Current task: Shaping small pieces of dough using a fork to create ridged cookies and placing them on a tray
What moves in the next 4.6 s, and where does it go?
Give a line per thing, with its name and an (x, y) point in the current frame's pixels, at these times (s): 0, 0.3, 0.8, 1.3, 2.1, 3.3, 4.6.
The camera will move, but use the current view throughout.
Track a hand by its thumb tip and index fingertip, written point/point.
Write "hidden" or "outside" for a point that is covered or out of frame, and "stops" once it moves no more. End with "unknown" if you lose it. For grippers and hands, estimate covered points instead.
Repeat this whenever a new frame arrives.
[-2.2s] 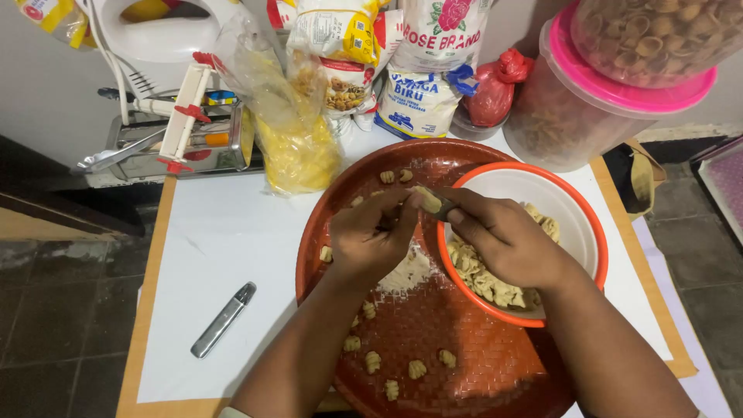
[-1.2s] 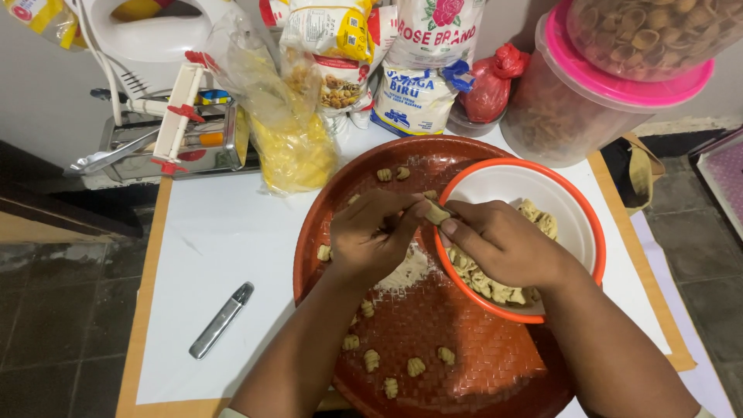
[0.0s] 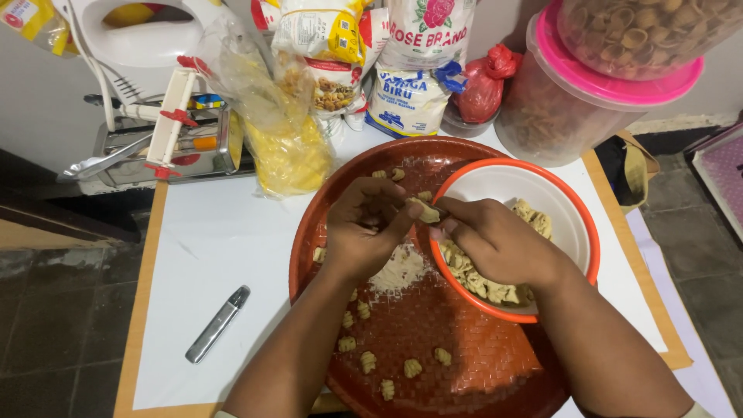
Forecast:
metal fork: (446, 217) (440, 207) (442, 200) (439, 200) (429, 194) (426, 191) (431, 188)
small dough piece: (425, 211) (413, 199) (413, 187) (410, 186) (387, 179) (376, 180) (383, 171)
left hand: (417, 203)/(399, 192) (398, 191)/(378, 186) (407, 196)/(384, 177) (408, 194)/(408, 199) (383, 191)/(388, 200) (382, 178)/(388, 205) (406, 195)/(392, 190)
right hand: (450, 225)/(446, 234) (441, 223)/(432, 205) (441, 211)/(425, 183) (441, 217)/(426, 196) (439, 204)/(437, 207) (439, 205)/(438, 200) (441, 198)/(441, 198)

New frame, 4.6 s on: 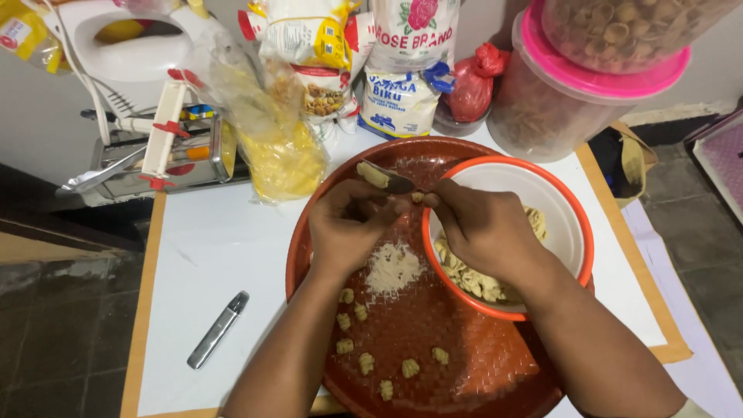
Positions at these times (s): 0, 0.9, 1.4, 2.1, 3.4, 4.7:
left hand: (398, 199)/(383, 194) (392, 190)/(376, 191) (390, 188)/(372, 187) (389, 187)/(372, 191) (396, 192)/(370, 200) (393, 188)/(368, 204)

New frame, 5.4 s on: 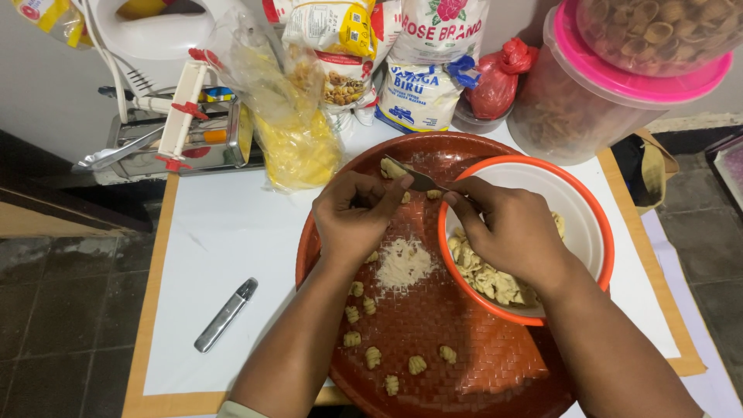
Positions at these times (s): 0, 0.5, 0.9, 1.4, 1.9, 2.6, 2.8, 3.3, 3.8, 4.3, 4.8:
small dough piece: (392, 170) (392, 168) (391, 167) (394, 166) (393, 165) (388, 165) (387, 162) (381, 159) stops
left hand: (405, 175)/(380, 195) (399, 172)/(378, 193) (390, 170)/(370, 189) (400, 178)/(389, 175) (397, 172)/(386, 162) (398, 177)/(376, 160) (391, 171)/(372, 159) (388, 174)/(378, 157) (370, 168)/(387, 158) (363, 164)/(386, 159) (368, 167)/(386, 159)

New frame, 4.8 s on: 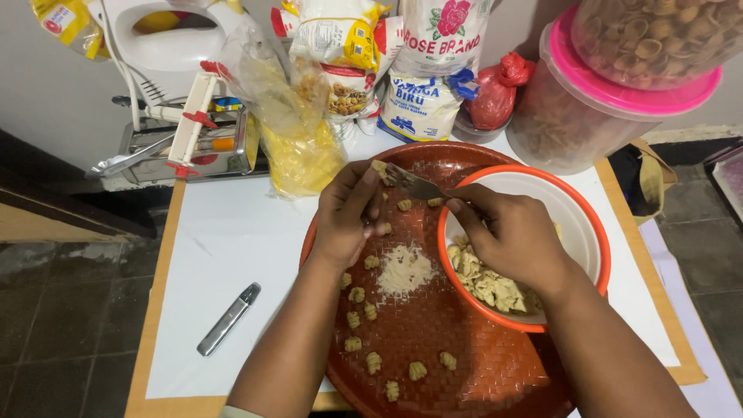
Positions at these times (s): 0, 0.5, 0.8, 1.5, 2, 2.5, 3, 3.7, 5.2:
metal fork: (447, 196) (461, 181) (469, 174) (478, 177) (478, 177) (477, 178) (476, 182) (480, 181) (476, 187)
small dough piece: (380, 170) (392, 171) (411, 186) (446, 218) (446, 217) (447, 217) (446, 219) (407, 177) hidden
left hand: (370, 175)/(388, 168) (399, 179)/(384, 165) (411, 194)/(403, 178) (442, 221)/(443, 209) (442, 221)/(443, 209) (445, 224)/(445, 210) (449, 224)/(449, 209) (402, 180)/(396, 170) (380, 223)/(369, 223)
right hand: (455, 207)/(451, 201) (466, 192)/(462, 186) (477, 186)/(468, 202) (456, 187)/(466, 209) (457, 212)/(477, 216) (457, 221)/(478, 217) (456, 219)/(474, 215) (461, 211)/(476, 208) (462, 215)/(472, 214)

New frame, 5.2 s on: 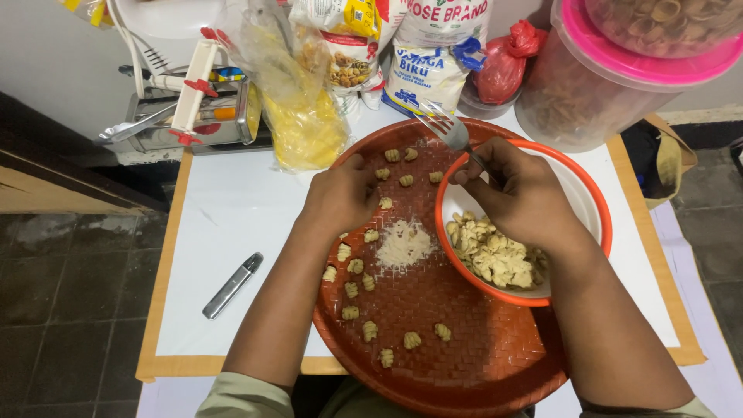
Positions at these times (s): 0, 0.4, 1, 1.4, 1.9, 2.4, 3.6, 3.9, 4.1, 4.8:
metal fork: (471, 152) (471, 153) (502, 147) (484, 174) (476, 204) (477, 203) (485, 200) (489, 197) (486, 197) (473, 205)
small dough piece: hidden hidden hidden hidden hidden hidden (462, 186) (460, 184) (456, 184) (434, 196)
left hand: (379, 192)/(369, 192) (380, 185)/(373, 185) (345, 152)/(346, 155) (340, 155)/(342, 162) (333, 153)/(337, 161) (333, 152)/(336, 162) (439, 193)/(448, 187) (445, 199)/(448, 180) (445, 199)/(444, 172) (432, 193)/(446, 198)
right hand: (457, 181)/(467, 179) (457, 181)/(467, 177) (516, 156)/(514, 160) (488, 196)/(499, 186) (472, 231)/(481, 226) (473, 227)/(487, 222) (466, 201)/(460, 179) (470, 197)/(466, 176) (465, 193)/(461, 178) (453, 205)/(461, 188)

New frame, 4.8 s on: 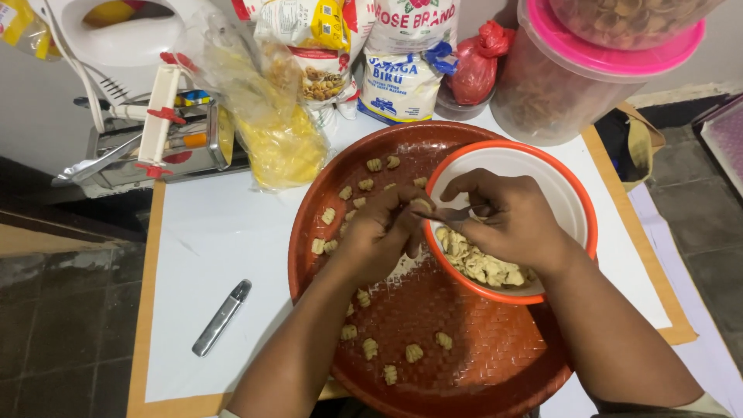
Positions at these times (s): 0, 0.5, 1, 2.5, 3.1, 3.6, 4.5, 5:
metal fork: (461, 212) (449, 177) (443, 175) (454, 164) (453, 164) (438, 149) (430, 170) (431, 168)
small dough piece: (421, 207) (391, 178) (385, 174) (381, 184) (371, 181) (362, 179) (345, 179) (335, 179)
left hand: (419, 204)/(433, 207) (390, 173)/(394, 158) (373, 168)/(381, 151) (374, 166)/(394, 185) (368, 167)/(386, 194) (352, 164)/(373, 164) (342, 168)/(355, 166) (315, 161)/(349, 184)
right hand: (441, 214)/(448, 196) (456, 173)/(442, 171) (445, 179)/(441, 173) (459, 167)/(464, 163) (461, 167)/(464, 162) (442, 152)/(444, 154) (435, 175)/(436, 171) (436, 171)/(439, 167)

